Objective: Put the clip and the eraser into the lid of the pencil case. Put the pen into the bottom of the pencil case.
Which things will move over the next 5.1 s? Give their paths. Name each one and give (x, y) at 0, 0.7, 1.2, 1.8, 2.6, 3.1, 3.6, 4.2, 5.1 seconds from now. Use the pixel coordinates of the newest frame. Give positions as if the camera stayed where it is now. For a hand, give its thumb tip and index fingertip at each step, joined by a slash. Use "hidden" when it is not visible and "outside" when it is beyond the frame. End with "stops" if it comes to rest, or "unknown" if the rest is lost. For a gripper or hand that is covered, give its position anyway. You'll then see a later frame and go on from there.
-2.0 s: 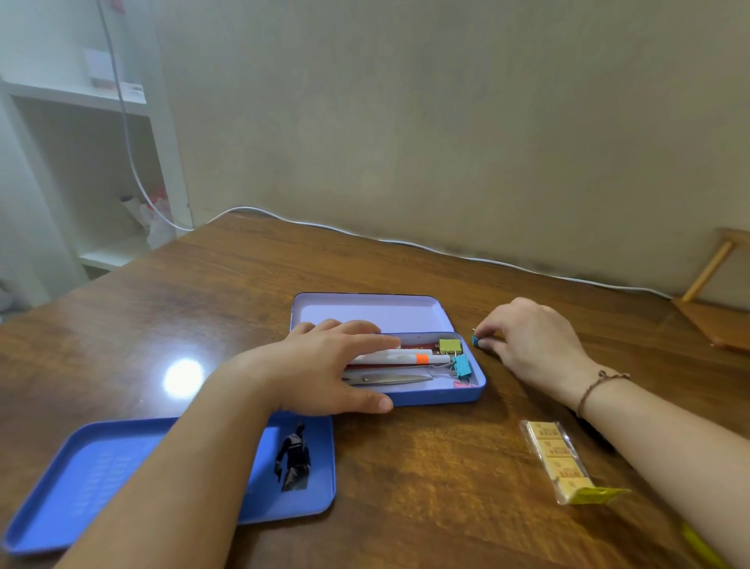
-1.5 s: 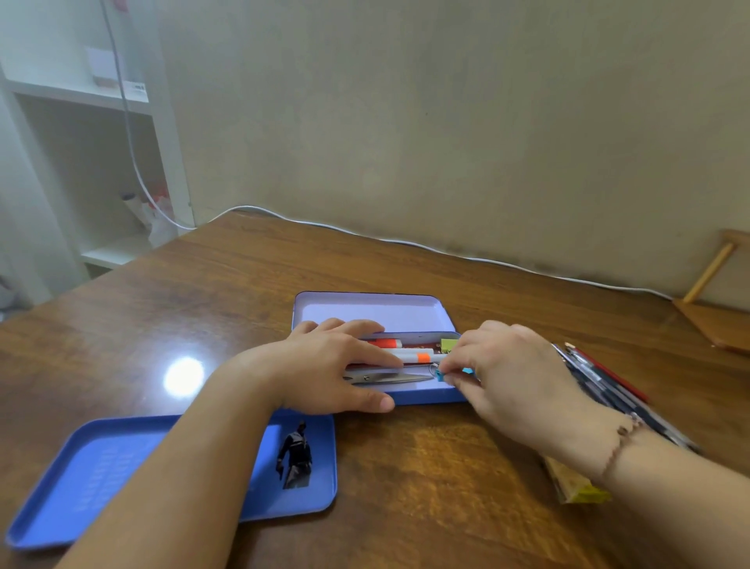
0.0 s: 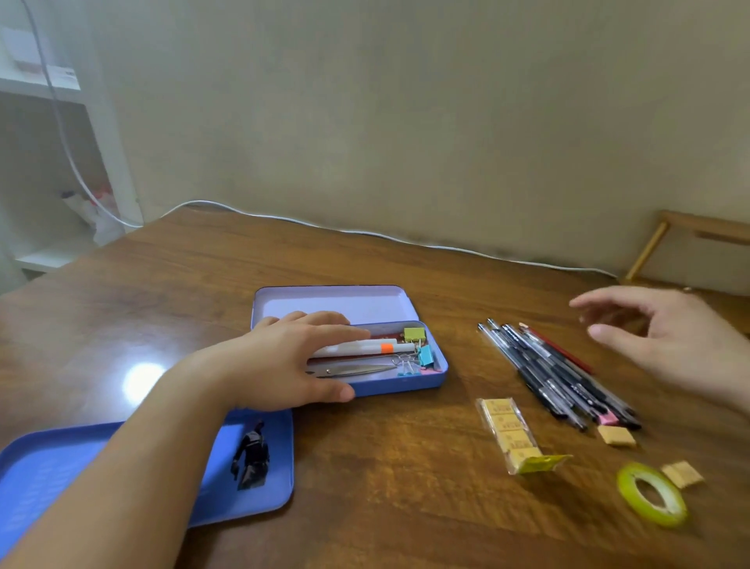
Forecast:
wrapped pack of yellow erasers: (511, 434) (511, 434) (519, 441) (519, 438) (419, 360) (396, 389) (402, 390) (423, 369) (423, 369)
blue pencil case tray: (135, 481) (135, 481) (135, 481) (135, 481) (135, 481) (135, 481) (135, 481) (211, 484) (518, 500)
left hand: (356, 392)/(374, 331) (408, 422)/(421, 343) (399, 401)/(414, 331) (360, 375)/(395, 342) (365, 371)/(390, 339) (365, 371)/(391, 357) (374, 371)/(390, 353) (368, 362)/(363, 302) (480, 422)/(480, 403)
right hand: (585, 340)/(568, 324) (565, 522)/(556, 453) (525, 484)/(535, 477) (532, 482)/(507, 456) (452, 326)/(422, 329) (418, 365)/(409, 362) (396, 407)/(396, 387) (301, 567)/(335, 549) (593, 381)/(585, 371)

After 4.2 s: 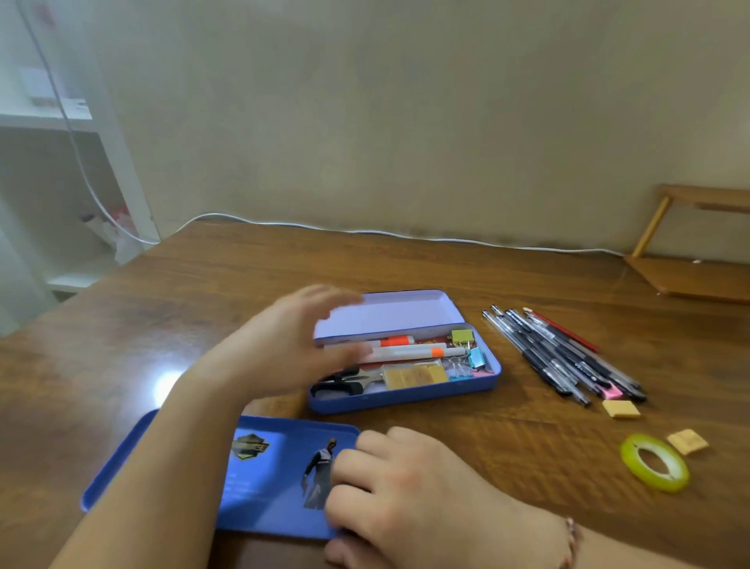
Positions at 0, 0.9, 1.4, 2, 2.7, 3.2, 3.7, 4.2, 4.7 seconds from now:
blue pencil case tray: (240, 475) (527, 470) stops
black gel pen: hidden (580, 342) (464, 453) (481, 428) (516, 418) (460, 422) (510, 426) (495, 423) (490, 424)
black gel pen: hidden hidden hidden hidden outside (492, 437) (521, 444) (500, 438) (491, 436)
left hand: (373, 351)/(366, 297) (482, 401)/(481, 383) (467, 392)/(457, 380) (474, 433)/(471, 412) (511, 427)/(522, 410) (475, 383)/(488, 387) (475, 421)/(487, 413) (456, 422)/(479, 422) (461, 438)/(477, 422)
right hand: (324, 537)/(354, 521) (594, 357)/(587, 348) (520, 458)/(515, 444) (538, 367)/(569, 370) outside (501, 447)/(475, 423) (577, 461)/(551, 425) (537, 443)/(536, 436) (521, 446)/(520, 416)

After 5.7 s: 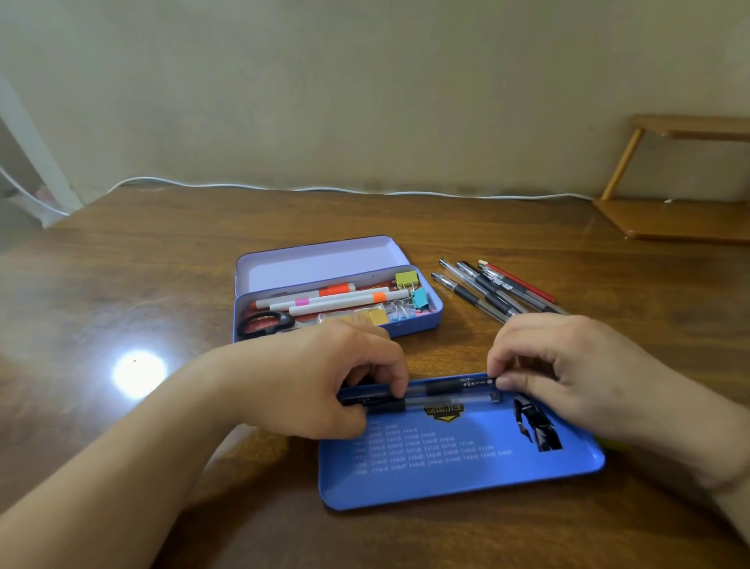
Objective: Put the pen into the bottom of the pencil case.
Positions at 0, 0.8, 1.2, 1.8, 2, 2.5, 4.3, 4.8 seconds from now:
black gel pen: (416, 402) (409, 400) (415, 402) (431, 413) (425, 414) (414, 415) hidden (411, 390)
black gel pen: (478, 303) (486, 309) (481, 306) (441, 343) (450, 444) (447, 448) hidden (409, 404)
black gel pen: hidden hidden (482, 292) (482, 292) (482, 292) (482, 292) hidden (403, 423)
left hand: (369, 417)/(410, 397) (386, 416)/(413, 400) (403, 421)/(422, 397) (449, 334)/(436, 378) (459, 406)/(442, 435) (381, 443)/(381, 406) unknown
right hand: (492, 388)/(492, 386) (515, 317)/(512, 316) (507, 320)/(520, 323) (481, 339)/(482, 268) (501, 343)/(477, 338) (498, 466)/(486, 420) unknown

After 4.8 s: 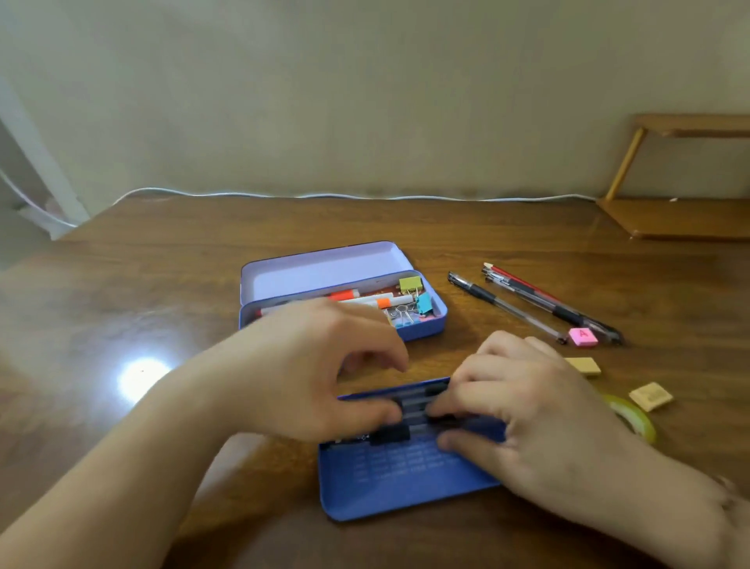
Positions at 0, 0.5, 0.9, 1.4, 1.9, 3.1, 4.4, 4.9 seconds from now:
black gel pen: (410, 432) (424, 421) (414, 424) stops
black gel pen: (507, 307) (502, 302) (513, 306) (424, 345) (423, 441) (415, 436) stops
black gel pen: (551, 306) (551, 306) (551, 306) (551, 306) (551, 306) (557, 285) (451, 411) (419, 449)
left hand: (403, 412)/(405, 375) (419, 430)/(407, 403) (454, 320)/(456, 263) (445, 361)/(447, 342) (411, 400)/(416, 378) (391, 307)/(390, 305) (402, 401)/(403, 397) (383, 392)/(379, 381)
right hand: (435, 453)/(424, 424) (518, 311)/(528, 297) (519, 324)/(530, 307) (489, 376)/(459, 334) (485, 451)/(465, 406) (603, 301)/(602, 300) (474, 418)/(445, 384) (460, 453)/(454, 443)

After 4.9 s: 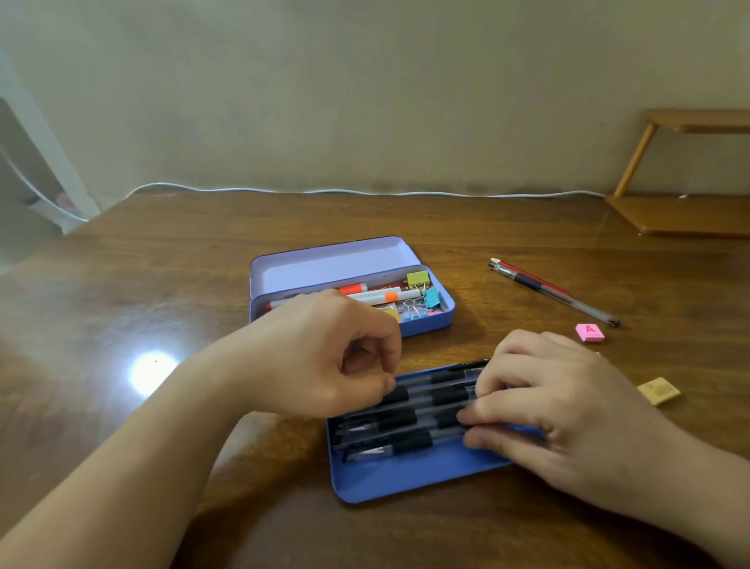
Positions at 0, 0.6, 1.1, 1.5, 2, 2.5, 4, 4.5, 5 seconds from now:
black gel pen: (553, 294) (549, 289) (544, 245) (453, 279) (444, 430) (436, 453) (447, 454) stops
red pencil: (533, 279) (533, 279) (533, 279) (533, 279) (533, 279) (533, 279) (457, 396) (448, 469) (448, 469)
left hand: (392, 383)/(388, 373) (412, 461)/(398, 403) (436, 332)/(416, 337) (470, 308)/(468, 347) (416, 349)/(416, 371) (408, 407)/(398, 390) (386, 318)/(393, 314) (395, 362)/(442, 368) (394, 368)/(439, 378)
right hand: (467, 443)/(461, 434) (573, 299)/(574, 289) (577, 269)/(571, 268) (525, 336)/(512, 299) (501, 404)/(495, 394) (494, 451)/(497, 434) (507, 400)/(489, 372) (497, 385)/(478, 376) (502, 376)/(472, 359)

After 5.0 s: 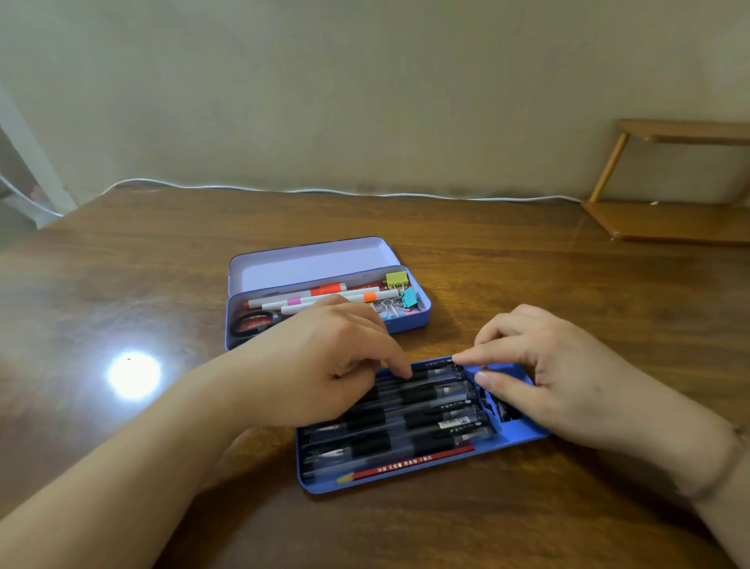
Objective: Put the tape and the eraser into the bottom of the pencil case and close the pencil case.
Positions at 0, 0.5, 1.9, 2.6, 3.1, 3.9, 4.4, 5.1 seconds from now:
small yellow eraser: (552, 360) (552, 360) (552, 360) (503, 417) (491, 408) (497, 408) stops
small yellow eraser: (619, 389) (619, 389) (619, 389) hidden hidden (538, 409) (529, 429) (530, 421)
small pink eraser: (556, 332) (556, 332) (556, 332) (556, 332) (556, 332) (556, 332) (556, 332) (528, 366)
left hand: (367, 365)/(411, 375) (429, 421)/(452, 358) (426, 480)/(452, 369) (422, 474)/(445, 371) (420, 474)/(447, 375) (423, 476)/(450, 376) (423, 474)/(450, 376) (421, 472)/(445, 369)
right hand: (472, 373)/(444, 358) (558, 341)/(535, 321) (543, 377)/(526, 338) (503, 413)/(497, 401) (490, 432)/(502, 402) (540, 420)/(519, 397) (527, 419)/(497, 440) (530, 383)/(526, 364)

